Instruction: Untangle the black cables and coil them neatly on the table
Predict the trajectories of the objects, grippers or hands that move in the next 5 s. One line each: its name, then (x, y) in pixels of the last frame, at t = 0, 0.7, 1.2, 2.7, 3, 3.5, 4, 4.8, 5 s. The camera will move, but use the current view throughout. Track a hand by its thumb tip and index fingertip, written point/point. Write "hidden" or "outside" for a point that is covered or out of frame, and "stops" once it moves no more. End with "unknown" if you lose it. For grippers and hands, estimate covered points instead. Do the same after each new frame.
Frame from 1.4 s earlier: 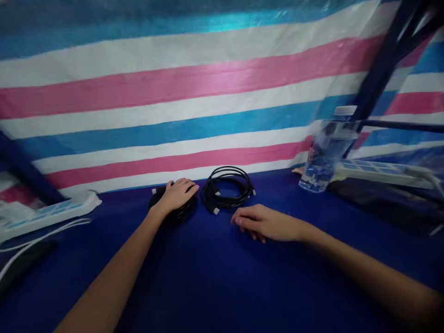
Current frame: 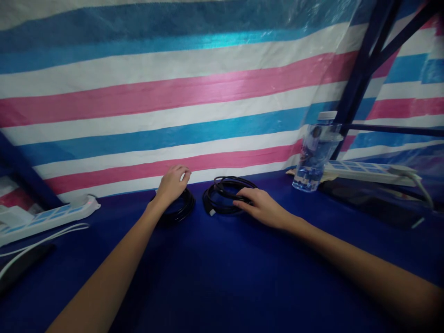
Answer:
black HDMI cable: (230, 191) (237, 190) (218, 224) (260, 246) (228, 217) (198, 190) (203, 190) (253, 231) (268, 241)
left hand: (189, 172)/(192, 175) (199, 175)/(229, 184) (202, 192)/(193, 216) (201, 198)/(203, 204) (179, 184)/(187, 180) unknown
right hand: (235, 202)/(236, 204) (236, 227)/(233, 221) (235, 246)/(225, 240) (251, 180)/(247, 193) (248, 194)/(247, 198) (261, 181)/(254, 181) (281, 164)/(272, 163) (265, 192)/(249, 177) (274, 198)/(255, 192)

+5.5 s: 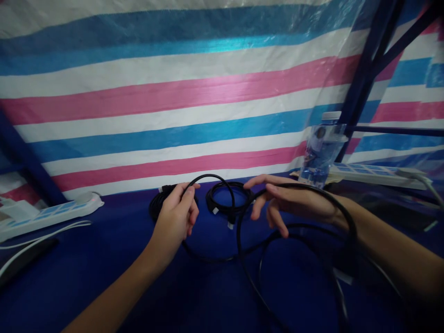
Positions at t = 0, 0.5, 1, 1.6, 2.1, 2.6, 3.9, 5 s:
black HDMI cable: (277, 242) (264, 251) (236, 234) (195, 209) (212, 222) (216, 236) (240, 263) (257, 233)
left hand: (196, 185)/(200, 188) (211, 198)/(211, 185) (263, 286)/(253, 282) (132, 171)/(160, 169) (158, 179)/(182, 179) (198, 201)/(219, 211) (224, 214)/(236, 252) (225, 224)/(230, 228)
right hand: (266, 187)/(247, 190) (249, 199)/(226, 189) (252, 182)/(250, 187) (260, 173)/(257, 180) (273, 207)/(277, 214) (262, 220)/(237, 214) (247, 227)/(213, 210) (279, 162)/(273, 168)

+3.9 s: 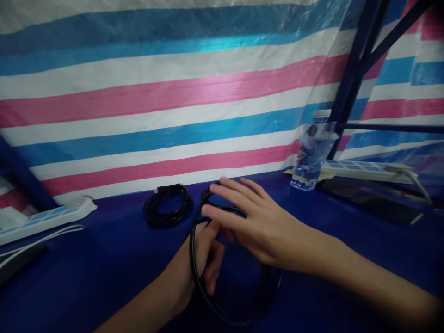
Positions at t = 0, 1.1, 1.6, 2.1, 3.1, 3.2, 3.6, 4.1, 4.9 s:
black HDMI cable: (232, 264) (250, 232) (249, 231) (226, 223) (224, 260) (227, 261) (232, 265) (200, 191) (217, 219)
left hand: (216, 214)/(230, 252) (219, 225)/(224, 228) (225, 241)/(234, 238) (179, 187)/(186, 190) (202, 207)/(206, 224) (204, 215)/(202, 224) (202, 227)/(199, 224) (165, 183)/(169, 186) (186, 188)/(194, 190)
right hand: (239, 227)/(205, 211) (271, 161)/(266, 167) (271, 163)/(266, 166) (248, 177)/(254, 188) (236, 219)/(244, 218) (236, 230)/(241, 220) (240, 218)/(242, 219) (249, 178)/(230, 184) (234, 211)/(230, 185)

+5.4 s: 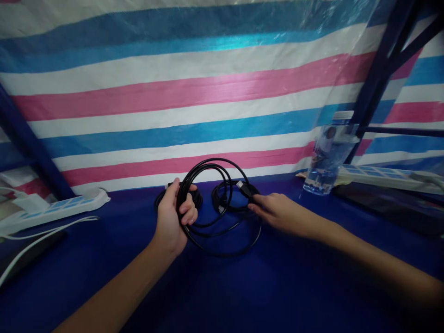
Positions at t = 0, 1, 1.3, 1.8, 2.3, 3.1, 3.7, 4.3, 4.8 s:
black HDMI cable: (219, 207) (248, 234) (244, 234) (249, 252) (239, 252) (246, 233) (255, 233) (242, 226) (240, 213)
left hand: (179, 181)/(196, 188) (281, 281)/(286, 263) (271, 256)/(264, 279) (233, 319)/(262, 309) (239, 256)/(223, 299) (222, 201)/(223, 215) (225, 210)/(234, 195) (210, 196)/(211, 194) (198, 207)/(212, 194)
right hand: (249, 207)/(255, 214) (260, 216)/(237, 206) (259, 225)/(239, 207) (258, 209)/(236, 192) (250, 227)/(235, 213) (256, 199)/(252, 210) (249, 222)/(239, 199) (246, 213)/(236, 209) (250, 207)/(244, 211)

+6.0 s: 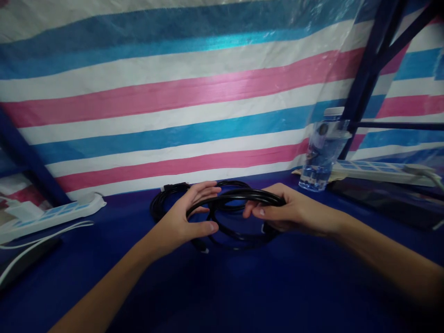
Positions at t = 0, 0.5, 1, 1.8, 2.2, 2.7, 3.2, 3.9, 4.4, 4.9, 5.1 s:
black HDMI cable: (234, 218) (228, 230) (229, 228) (230, 229) (226, 222) (226, 224) (226, 216) (225, 246) (179, 187) (172, 197) (170, 196)
left hand: (219, 226)/(215, 186) (218, 209)/(209, 199) (207, 206)/(214, 197) (209, 229)/(200, 233) (210, 223)/(205, 227) (209, 212)/(198, 225) (214, 221)/(210, 221) (223, 207)/(230, 215) (170, 177)/(166, 188) (168, 192)/(166, 188) (167, 192)/(165, 185)
right hand: (249, 214)/(244, 219) (243, 205)/(231, 182) (249, 204)/(232, 190) (245, 210)/(230, 203) (239, 216)/(231, 205) (234, 211)/(240, 220) (238, 213)/(239, 222) (217, 314)/(253, 304) (196, 185)/(195, 175) (184, 191)/(188, 187) (180, 190)/(188, 185)

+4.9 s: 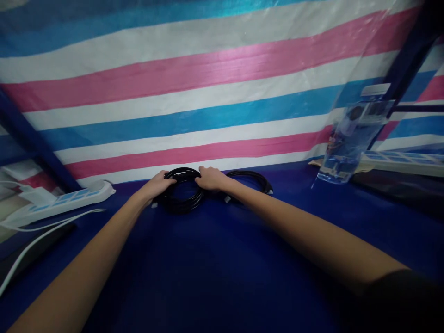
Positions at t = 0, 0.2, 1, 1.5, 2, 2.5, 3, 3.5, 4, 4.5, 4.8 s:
black HDMI cable: (246, 186) (246, 186) (248, 182) (247, 215) (248, 182) (236, 188) (262, 202) (244, 219) (237, 203) (257, 186) (270, 184)
left hand: (179, 180)/(176, 176) (177, 180)/(174, 173) (218, 161)/(229, 171) (254, 185)/(248, 193) (211, 156)/(208, 191) (145, 133)/(147, 157) (245, 196)/(249, 208) (233, 194)/(233, 187) (244, 235)/(248, 205) (241, 212)/(244, 211) (248, 216)/(246, 206)
right hand: (195, 180)/(198, 176) (191, 178)/(199, 174) (255, 203)/(259, 205) (283, 174)/(247, 188) (294, 153)/(282, 156) (320, 133)/(329, 139) (309, 166)/(294, 179) (274, 236)/(275, 257) (256, 216)/(245, 210) (274, 182)/(266, 170) (291, 157)/(299, 175)

